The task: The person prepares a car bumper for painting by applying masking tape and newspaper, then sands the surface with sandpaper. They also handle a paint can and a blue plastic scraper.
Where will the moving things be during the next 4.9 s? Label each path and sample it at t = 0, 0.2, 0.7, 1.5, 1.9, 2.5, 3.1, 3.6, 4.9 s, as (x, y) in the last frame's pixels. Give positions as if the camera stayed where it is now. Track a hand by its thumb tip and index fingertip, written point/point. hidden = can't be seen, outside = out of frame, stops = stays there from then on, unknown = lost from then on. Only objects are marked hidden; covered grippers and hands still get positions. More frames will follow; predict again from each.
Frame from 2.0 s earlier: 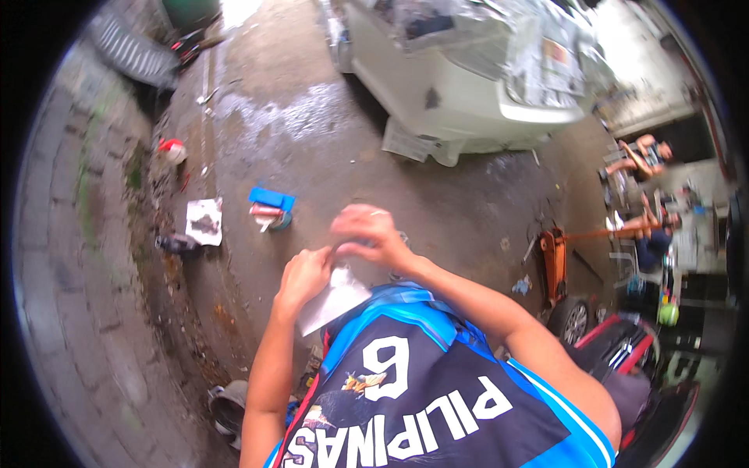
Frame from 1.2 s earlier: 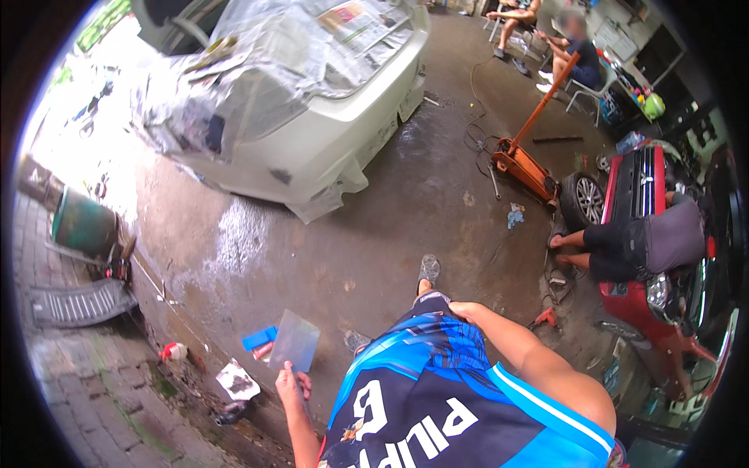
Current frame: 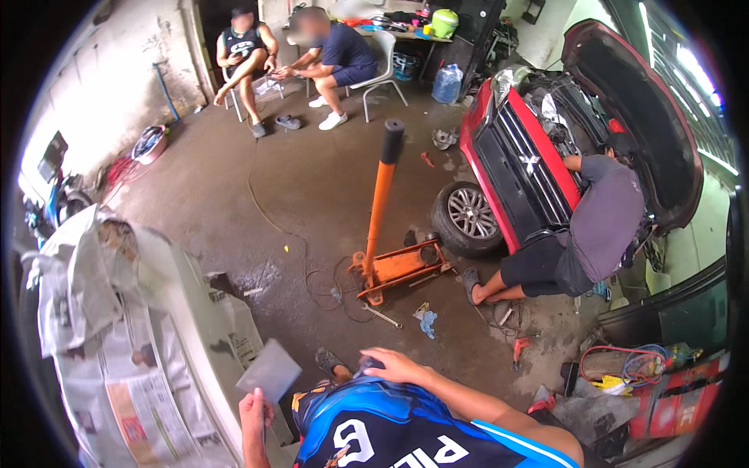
thin silver metal spreader: (270, 372) (261, 379) (213, 245) (128, 223) (150, 239) (156, 237) (145, 239) (150, 244) (153, 236)
thin grey metal spreader: hidden (280, 338) (220, 230) (142, 228) hidden hidden hidden hidden (148, 227)
left hand: (259, 393)/(267, 409) (268, 346)/(266, 359) (203, 244)/(204, 253) (135, 232)/(131, 233) (159, 231)/(150, 228) (166, 219)/(151, 224) (151, 229)/(140, 230) (147, 236)/(143, 232) (153, 230)/(149, 224)
right hand: (369, 376)/(363, 354) (279, 333)/(266, 306) (219, 225)/(222, 241) (218, 223)/(222, 227) (179, 254)/(172, 245) (201, 273)/(188, 264) (193, 269)/(183, 256) (212, 287)/(200, 279) (201, 281)/(189, 268)

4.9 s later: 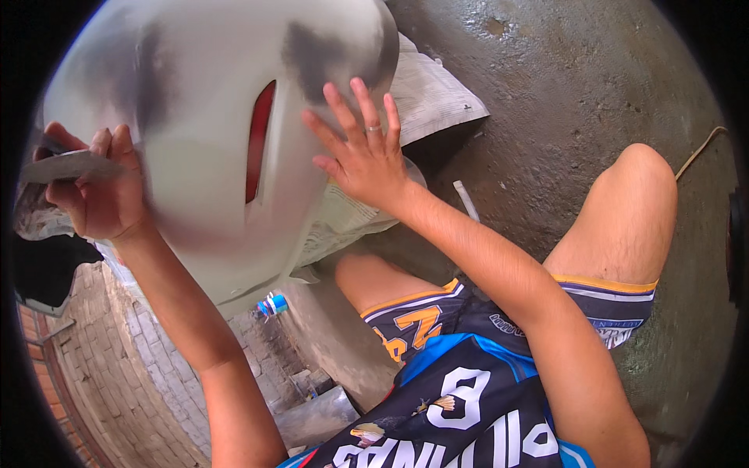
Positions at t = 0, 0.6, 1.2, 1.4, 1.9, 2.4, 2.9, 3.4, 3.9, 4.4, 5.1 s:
thin silver metal spreader: (70, 167) (64, 187) (64, 196) (68, 199) (68, 200) (64, 194) (68, 197) (63, 215) (65, 219) (69, 213) (61, 225)
thin grey metal spreader: (49, 145) (55, 173) (58, 183) (57, 188) (57, 188) (60, 184) (61, 186) hidden hidden hidden hidden
left hand: (46, 220)/(37, 169) (43, 227)/(36, 185) (49, 223)/(40, 201) (44, 226)/(40, 202) (43, 225)/(46, 204) (49, 217)/(44, 201) (50, 224)/(42, 205) (41, 247)/(36, 206) (38, 244)/(36, 208) (47, 244)/(44, 214) (43, 232)/(29, 221)
right hand: (321, 161)/(309, 115) (307, 145)/(309, 92) (301, 85)/(376, 38) (303, 110)/(372, 55) (301, 89)/(381, 30) (303, 91)/(384, 35) (305, 85)/(382, 34) (305, 149)/(303, 95) (317, 143)/(304, 103) (313, 134)/(301, 95) (310, 79)/(345, 32)

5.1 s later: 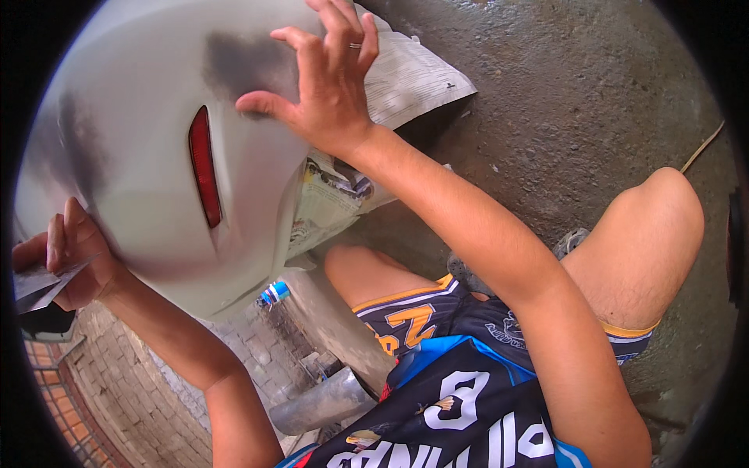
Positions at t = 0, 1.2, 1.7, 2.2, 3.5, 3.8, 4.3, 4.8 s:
thin silver metal spreader: (49, 285) (42, 313) (39, 307) (42, 315) (75, 244) (169, 332) (250, 342) (339, 357)
thin grey metal spreader: hidden hidden hidden hidden hidden (160, 342) (255, 353) (365, 367)
right hand: (261, 82)/(286, 24) (309, 136)/(324, 79) (350, 40)/(350, 15) (367, 57)/(352, 29) (379, 64)/(365, 17) (382, 66)/(370, 17) (292, 146)/(285, 87) (354, 353)/(361, 342)

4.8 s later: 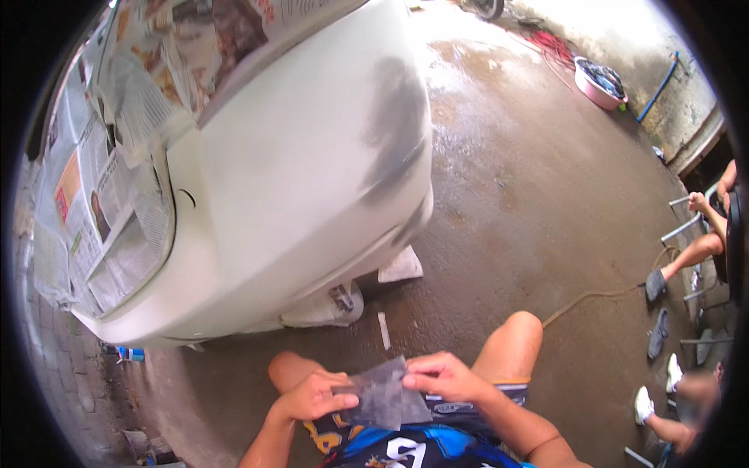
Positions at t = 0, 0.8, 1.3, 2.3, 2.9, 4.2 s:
thin silver metal spreader: (372, 398) hidden hidden hidden hidden (66, 412)
thin grey metal spreader: (404, 395) (604, 467) hidden hidden hidden (65, 406)
right hand: (408, 381)/(397, 382) (608, 361)/(557, 408) unknown

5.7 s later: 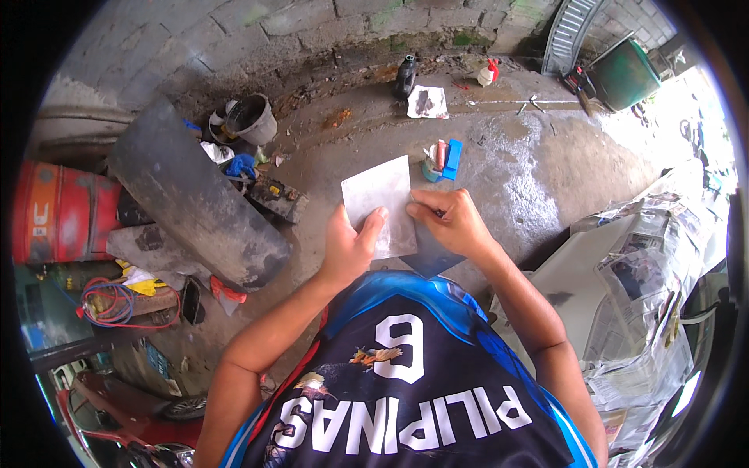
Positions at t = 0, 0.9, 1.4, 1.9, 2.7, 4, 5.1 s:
thin silver metal spreader: (380, 208) (359, 206) (332, 236) (305, 226) (369, 224) (316, 221) (354, 231)
thin grey metal spreader: (431, 248) (422, 219) (375, 201) (359, 239) (356, 176) (393, 219) (395, 228)
left hand: (380, 211)/(376, 198) (356, 208)/(352, 196) (328, 232)/(323, 220) (302, 230)/(299, 222) (374, 253)/(359, 224) (317, 225)/(296, 195) (358, 230)/(355, 223)
right hand: (414, 211)/(412, 202) (424, 185)/(420, 192) (341, 184)/(344, 192) (312, 218)/(321, 225) (370, 167)/(377, 175) (410, 205)/(403, 197) (383, 224)/(389, 219)

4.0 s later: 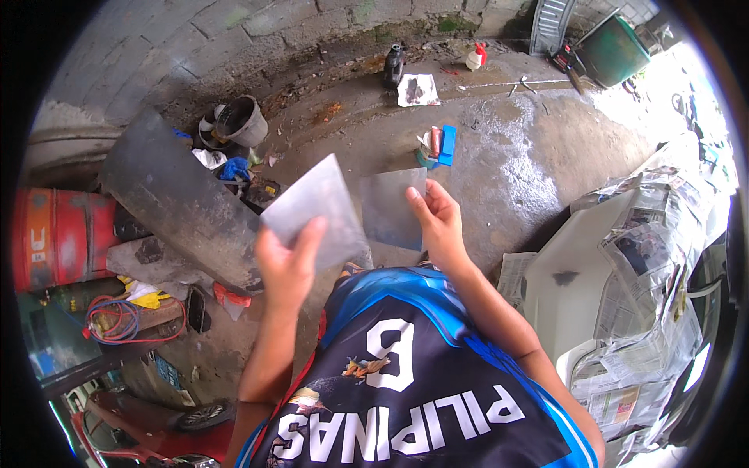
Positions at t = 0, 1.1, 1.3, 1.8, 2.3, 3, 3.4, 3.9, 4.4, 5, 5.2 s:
thin silver metal spreader: (315, 216) (356, 223) (360, 224) (357, 228) (356, 224) (361, 230) (363, 230) (357, 222) (364, 228) (325, 198) (326, 207)
thin grey metal spreader: (393, 208) (396, 217) (397, 237) (395, 232) (402, 235) (402, 214) (405, 212) (405, 210) (406, 225) (407, 228) (393, 227)
left hand: (317, 220)/(293, 191) (359, 221)/(355, 215) (361, 224)/(357, 216) (361, 232)/(354, 224) (354, 220)/(348, 207) (362, 228)/(356, 218) (367, 228)/(362, 222) (361, 220)/(358, 209) (370, 226)/(364, 222) (323, 191)/(316, 180) (331, 200)/(321, 186)
right hand: (410, 192)/(402, 185) (385, 214)/(389, 208) (382, 216)/(385, 211) (386, 219)/(395, 222) (388, 212)/(392, 207) (399, 206)/(393, 200) (393, 212)/(398, 205) (395, 201)/(393, 196) (385, 217)/(401, 214) (378, 193)/(372, 211) (349, 203)/(355, 208)

